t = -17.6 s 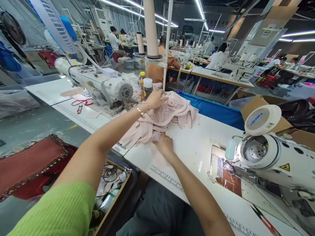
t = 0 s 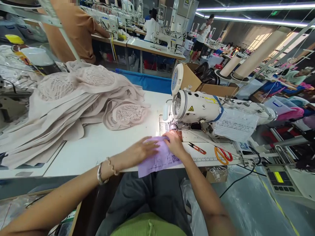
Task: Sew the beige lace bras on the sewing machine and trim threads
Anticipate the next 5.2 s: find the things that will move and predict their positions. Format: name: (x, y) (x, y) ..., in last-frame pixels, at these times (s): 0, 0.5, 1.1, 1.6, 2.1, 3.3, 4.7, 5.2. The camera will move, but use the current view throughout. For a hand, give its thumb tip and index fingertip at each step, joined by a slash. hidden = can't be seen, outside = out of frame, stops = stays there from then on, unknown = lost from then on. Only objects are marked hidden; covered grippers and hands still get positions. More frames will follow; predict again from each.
purple paper ticket with QR codes: (157, 157) (150, 151) (156, 149) stops
black smartphone: (196, 126) (196, 125) (198, 129) (170, 155) (160, 149) (162, 151) (145, 172) (137, 180)
left hand: (147, 147)/(156, 147) (154, 156)/(155, 149) (164, 158)/(167, 147) (161, 159)/(168, 149) (153, 147)/(160, 147) (164, 156)/(164, 147) (129, 169)/(150, 161) (118, 178)/(142, 167)
right hand: (165, 139)/(162, 138) (191, 125)/(196, 124) (193, 135)/(203, 129) (165, 168)/(179, 152) (164, 166)/(171, 151) (167, 164)/(173, 150) (166, 157)/(164, 149) (166, 157)/(164, 149)

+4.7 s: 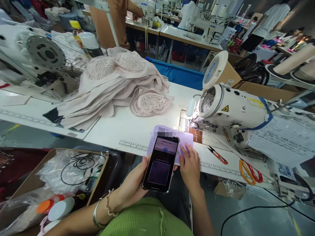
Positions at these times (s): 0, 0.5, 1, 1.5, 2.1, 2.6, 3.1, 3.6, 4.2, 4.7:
black smartphone: (161, 163) (153, 169) (164, 157) (175, 144) (176, 144) stops
left hand: (148, 156)/(167, 154) (137, 161)/(159, 158) (153, 149)/(167, 147) (169, 136)/(175, 137) (170, 138)/(177, 137) stops
right hand: (181, 154)/(180, 145) (181, 154)/(180, 146) (181, 154)/(180, 146) (185, 154)/(184, 145) (186, 159)/(185, 143) (186, 159)/(184, 143) (187, 158)/(189, 141) (189, 149)/(197, 134) (175, 158)/(191, 145) (179, 158)/(188, 145)

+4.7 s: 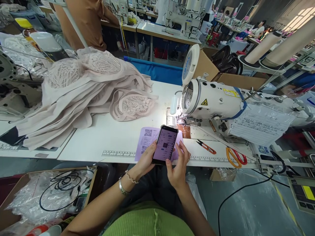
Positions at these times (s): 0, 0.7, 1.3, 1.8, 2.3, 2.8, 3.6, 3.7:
right hand: (169, 158)/(176, 144) (169, 164)/(166, 147) (167, 159)/(169, 140) (176, 155)/(180, 139) (177, 155)/(178, 140) (175, 153)/(178, 135) (169, 153)/(179, 140) (170, 154)/(179, 140)

